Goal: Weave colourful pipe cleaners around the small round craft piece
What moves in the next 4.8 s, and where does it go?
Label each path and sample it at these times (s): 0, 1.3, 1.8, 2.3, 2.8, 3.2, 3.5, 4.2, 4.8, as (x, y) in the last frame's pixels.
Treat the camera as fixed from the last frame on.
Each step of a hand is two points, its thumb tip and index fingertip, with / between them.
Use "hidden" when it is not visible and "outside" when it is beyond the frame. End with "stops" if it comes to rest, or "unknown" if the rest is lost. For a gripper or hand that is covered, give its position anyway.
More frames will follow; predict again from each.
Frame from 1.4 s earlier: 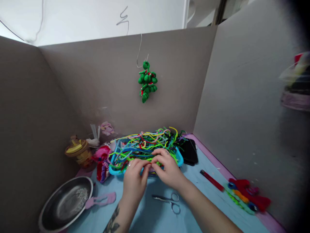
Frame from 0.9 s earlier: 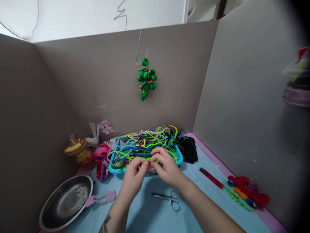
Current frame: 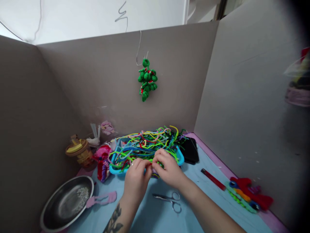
round multicoloured pipe cleaner craft piece: (154, 172) (152, 177) (150, 176) (150, 174) (149, 174) (148, 171) (148, 162) (145, 156) (148, 152)
left hand: (149, 166)/(151, 166) (150, 167)/(149, 173) (148, 165)/(146, 170) (148, 165)/(147, 170) (148, 169)/(147, 171) (144, 165)/(142, 170) (138, 160)/(143, 152) (140, 157)/(140, 149) (148, 161)/(137, 151)
right hand: (155, 164)/(154, 169) (156, 176)/(156, 165) (153, 178)/(154, 167) (151, 177)/(153, 168) (152, 172)/(156, 162) (153, 173)/(153, 160) (154, 166)/(157, 153) (153, 159)/(155, 162) (155, 156)/(154, 156)

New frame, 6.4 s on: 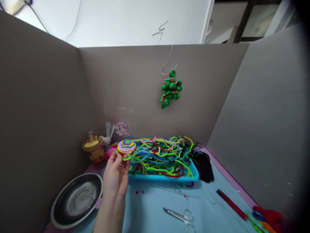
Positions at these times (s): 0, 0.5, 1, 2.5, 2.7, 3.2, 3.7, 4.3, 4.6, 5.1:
round multicoloured pipe cleaner craft piece: (126, 148) (127, 148) (127, 149) (139, 151) (151, 154) (210, 215) (169, 166) (163, 160) (161, 160) (165, 161)
red pipe cleaner: hidden hidden hidden (170, 142) (167, 180) (174, 184) (179, 162) (180, 165) (180, 168) (178, 169)
left hand: (122, 155)/(118, 150) (122, 155)/(119, 150) (122, 156)/(120, 151) (147, 160)/(144, 157) (157, 166)/(155, 160) (202, 222)/(196, 214) (165, 169)/(162, 165) (158, 164)/(163, 161) (157, 163)/(162, 161) (162, 168)/(162, 166)

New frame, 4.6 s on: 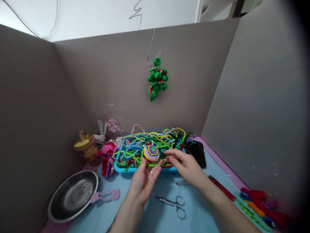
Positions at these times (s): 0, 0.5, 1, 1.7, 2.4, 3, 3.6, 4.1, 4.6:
round multicoloured pipe cleaner craft piece: (151, 154) (154, 154) (157, 157) (155, 156) (154, 156) (155, 157) (154, 156) stops
left hand: (146, 157)/(152, 154) (151, 161)/(152, 159) (154, 162)/(155, 160) (156, 162)/(156, 160) (157, 165)/(157, 159) (157, 167)/(157, 162) (160, 166)/(159, 161) (159, 164)/(159, 163) (156, 163)/(156, 160)
right hand: (170, 157)/(164, 155) (168, 160)/(163, 163) (167, 158)/(164, 161) (161, 162)/(165, 159) (160, 163)/(165, 160) (161, 164)/(166, 161) (161, 159)/(162, 165) (161, 159)/(161, 165) (160, 160)/(160, 165)

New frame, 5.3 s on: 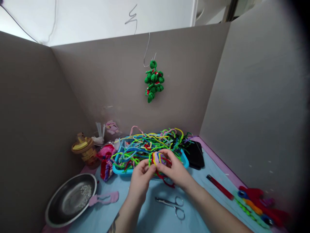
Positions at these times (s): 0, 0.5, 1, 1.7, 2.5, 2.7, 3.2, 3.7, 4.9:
round multicoloured pipe cleaner craft piece: (156, 159) (156, 161) (150, 159) (161, 175) (153, 171) (155, 172) (156, 175) (158, 174) (158, 177)
red pipe cleaner: (165, 180) (165, 181) (162, 170) (167, 169) (175, 187) (174, 187) (155, 169) (157, 166) (159, 171)
left hand: (157, 165)/(156, 160) (156, 165)/(155, 162) (150, 160)/(149, 158) (159, 174)/(157, 163) (150, 166)/(151, 162) (153, 167)/(153, 162) (155, 172)/(156, 168) (157, 172)/(157, 172) (158, 178)/(157, 180)
right hand: (156, 164)/(159, 154) (154, 167)/(157, 157) (157, 169)/(154, 169) (162, 168)/(159, 173) (162, 161)/(159, 163) (162, 162)/(159, 166) (159, 168)/(157, 171) (159, 167)/(160, 172) (162, 172)/(162, 179)

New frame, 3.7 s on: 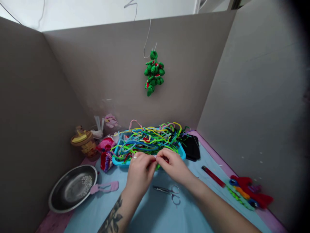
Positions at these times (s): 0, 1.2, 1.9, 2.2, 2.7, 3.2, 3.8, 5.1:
round multicoloured pipe cleaner craft piece: (157, 164) (156, 167) (155, 162) (149, 155) (157, 176) (156, 167) (157, 199) (164, 193)
red pipe cleaner: (156, 157) (158, 162) (158, 162) (158, 160) (157, 168) (157, 172) (158, 176) (183, 193)
left hand: (155, 162)/(156, 163) (156, 168)/(156, 170) (158, 164)/(154, 157) (155, 164)/(155, 167) (160, 169)/(154, 160) (156, 168)/(152, 165) (159, 183)/(154, 166) (160, 178)/(150, 166)
right hand: (157, 158)/(158, 163) (160, 162)/(160, 168) (162, 161)/(159, 164) (161, 158)/(160, 163) (160, 165)/(159, 171) (159, 161)/(161, 167) (161, 172)/(153, 176) (162, 171)/(158, 175)

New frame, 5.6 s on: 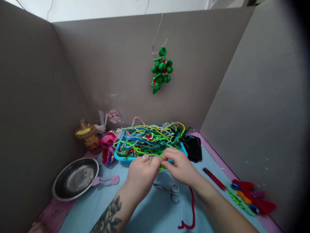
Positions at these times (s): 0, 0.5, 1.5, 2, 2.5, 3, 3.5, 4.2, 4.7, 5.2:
round multicoloured pipe cleaner craft piece: (160, 164) (160, 163) (155, 146) (151, 145) (153, 147) (153, 146) (153, 145) (130, 136) (118, 134) (106, 135)
red pipe cleaner: (193, 207) (191, 200) (172, 193) (174, 180) (172, 170) (169, 177) (172, 180) (143, 165) (129, 169) (137, 149)
left hand: (155, 164)/(155, 169) (155, 161)/(155, 165) (155, 152)/(144, 142) (152, 150)/(145, 142) (149, 150)/(148, 144) (156, 154)/(140, 143) (156, 153)/(140, 142) (128, 142)/(121, 135) (115, 143)/(112, 141) (104, 141)/(98, 139)
right hand: (162, 160)/(163, 166) (164, 158)/(163, 164) (162, 154)/(161, 157) (162, 154)/(162, 153) (161, 152)/(159, 153) (158, 154)/(157, 157) (160, 154)/(159, 156) (155, 160)/(149, 157) (144, 192)/(136, 186) (159, 157)/(162, 165)

